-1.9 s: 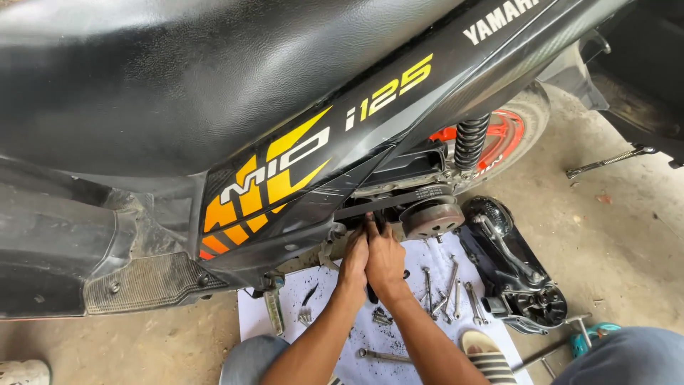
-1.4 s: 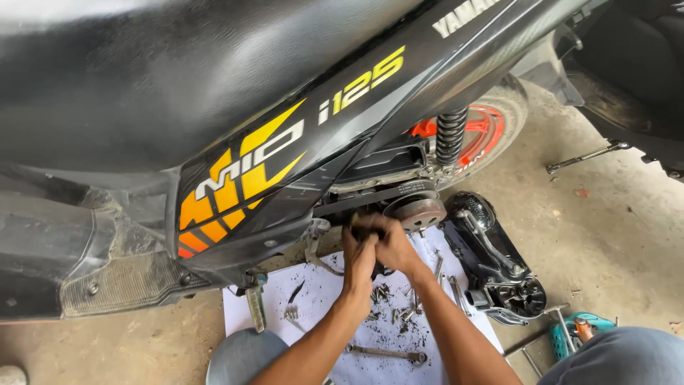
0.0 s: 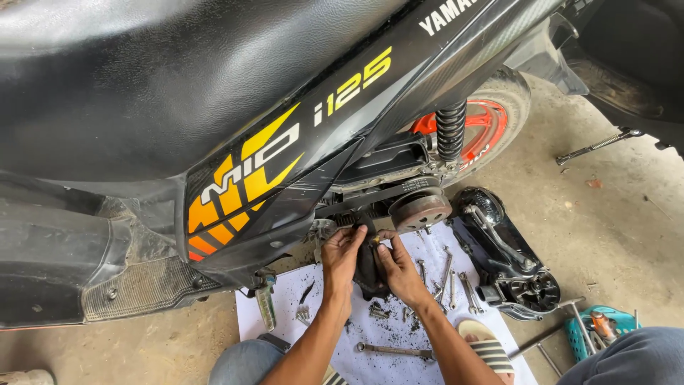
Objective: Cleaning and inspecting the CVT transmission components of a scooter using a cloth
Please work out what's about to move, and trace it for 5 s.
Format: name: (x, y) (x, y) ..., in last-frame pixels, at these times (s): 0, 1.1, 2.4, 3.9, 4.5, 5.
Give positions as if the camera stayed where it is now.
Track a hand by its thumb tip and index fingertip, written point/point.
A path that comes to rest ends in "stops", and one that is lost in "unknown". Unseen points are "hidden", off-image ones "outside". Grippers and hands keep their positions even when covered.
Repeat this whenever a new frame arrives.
black cloth: (369, 267) (368, 235) (368, 226) (379, 272) (374, 280) (370, 283)
left hand: (363, 227)/(362, 231) (357, 222)/(351, 219) (360, 226)/(359, 219) (360, 232)/(357, 233) (355, 229)/(356, 221) (356, 233)/(356, 225)
right hand: (380, 245)/(372, 238) (355, 243)/(366, 234) (366, 249)/(362, 213) (359, 236)/(369, 231) (351, 223)/(351, 220) (356, 234)/(355, 220)

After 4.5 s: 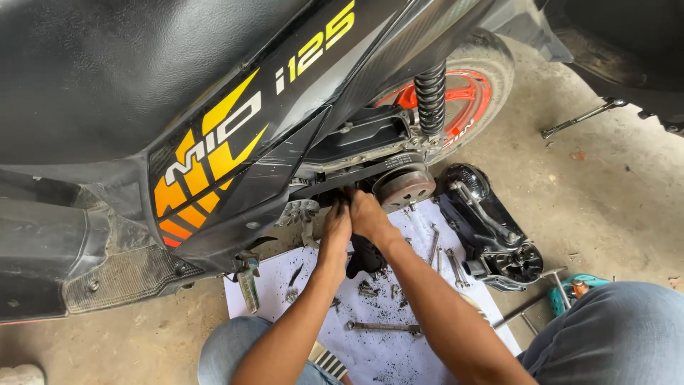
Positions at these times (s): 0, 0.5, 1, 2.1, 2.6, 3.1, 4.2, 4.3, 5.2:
black cloth: (366, 255) (362, 257) (358, 218) (343, 204) (366, 262) (370, 269) (369, 260) (369, 254) (368, 268)
left hand: (345, 203)/(346, 197) (345, 208)/(346, 200) (375, 214)/(347, 201) (357, 208)/(336, 202) (350, 209)/(341, 201) (349, 214)/(348, 201) (350, 201)/(345, 203) (352, 201)/(345, 205) (354, 208)/(346, 212)
right hand: (341, 198)/(341, 197) (346, 210)/(346, 196) (348, 224)/(346, 213) (348, 202)/(345, 212) (347, 202)/(342, 199) (352, 216)/(352, 187) (354, 212)/(350, 187) (352, 209)/(346, 190) (347, 215)/(350, 198)

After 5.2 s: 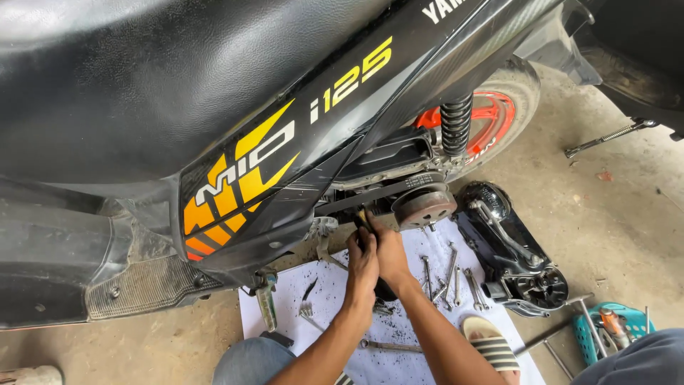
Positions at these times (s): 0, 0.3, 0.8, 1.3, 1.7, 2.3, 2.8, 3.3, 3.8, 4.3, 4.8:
black cloth: (383, 289) (374, 286) (369, 231) (377, 289) (380, 288) (369, 224) (373, 208) (378, 281) (381, 212) (378, 208) (384, 271)
left hand: (370, 228)/(361, 230) (362, 229)/(362, 225) (387, 238)/(363, 228) (376, 229)/(365, 231) (366, 218)/(363, 218) (380, 206)/(378, 203) (387, 217)/(375, 200) (388, 222)/(370, 207) (413, 240)/(388, 217) (399, 232)/(388, 215) (405, 208)/(388, 203)
right hand: (361, 233)/(364, 215) (361, 233)/(363, 206) (371, 217)/(372, 219) (362, 232)/(368, 220) (362, 235)/(365, 206) (365, 241)/(367, 228) (358, 221)/(363, 226) (354, 225)/(357, 229) (365, 239)/(365, 240) (357, 235)/(356, 237) (364, 220)/(362, 222)

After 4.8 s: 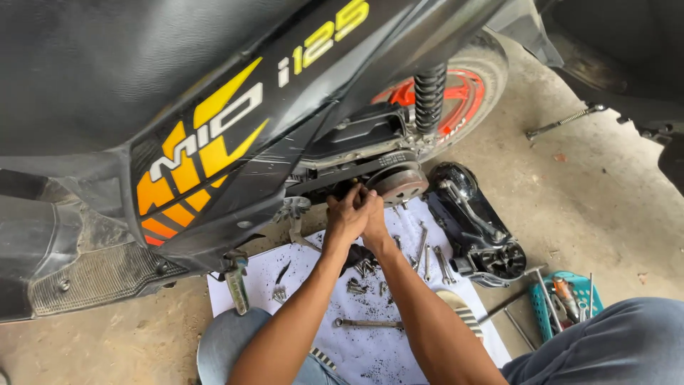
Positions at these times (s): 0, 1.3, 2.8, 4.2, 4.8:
black cloth: (358, 257) (357, 253) (353, 240) (368, 244) (352, 259)
left hand: (378, 193)/(361, 187) (357, 217)/(356, 211) (344, 211)/(337, 204) (354, 185)/(351, 176) (350, 184)/(349, 174)
right hand: (337, 205)/(335, 208) (376, 223)/(365, 221) (345, 239)/(358, 217) (347, 226)/(344, 203) (351, 213)/(349, 183)

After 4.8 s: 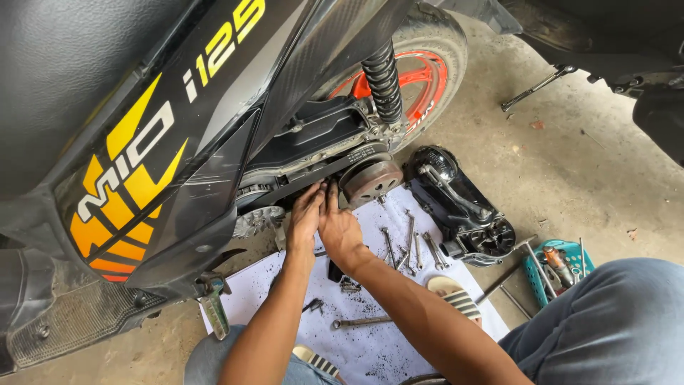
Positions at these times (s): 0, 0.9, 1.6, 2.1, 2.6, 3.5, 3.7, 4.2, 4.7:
black cloth: (338, 267) (354, 263) (357, 248) (351, 259) (363, 251) (359, 251) (367, 249) (366, 253) (335, 254)
left hand: (323, 191)/(322, 181) (332, 199)/(325, 185) (328, 196)/(323, 175) (334, 205)/(321, 187) (337, 198)/(322, 189) (350, 207)/(320, 191) (340, 211)/(318, 196) (318, 213)/(308, 201) (311, 209)/(301, 197)
right hand: (331, 220)/(324, 190) (332, 228)/(326, 203) (306, 220)/(305, 205) (318, 221)/(324, 204) (312, 221)/(327, 206) (319, 217)/(326, 193) (324, 218)/(326, 191) (324, 219)/(332, 191) (318, 207)/(327, 186)

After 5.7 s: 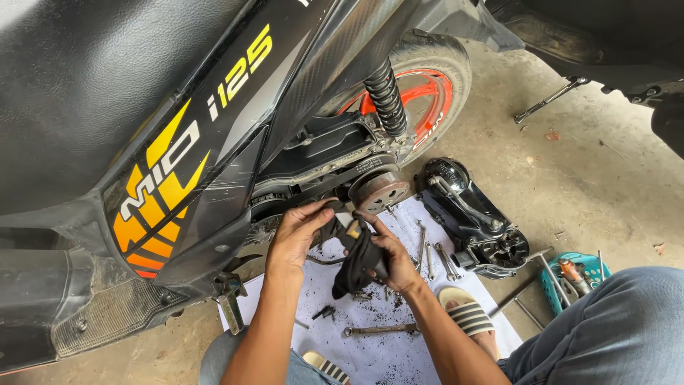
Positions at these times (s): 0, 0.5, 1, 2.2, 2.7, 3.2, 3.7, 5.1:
black cloth: (355, 255) (367, 245) (366, 256) (348, 244) (345, 246) (341, 238) (356, 247) (353, 254)
left hand: (334, 212)/(332, 198) (342, 223)/(345, 213) (335, 215)/(341, 205) (361, 220)/(341, 211) (337, 219)/(338, 211) (327, 239)/(341, 233) (346, 238)/(350, 228) (324, 234)/(322, 232)
right hand: (371, 240)/(357, 210) (364, 231)/(371, 205) (373, 252)/(363, 221) (344, 248)/(350, 223) (337, 253)/(344, 227) (343, 269)/(340, 236) (349, 269)/(361, 243) (329, 240)/(345, 214)

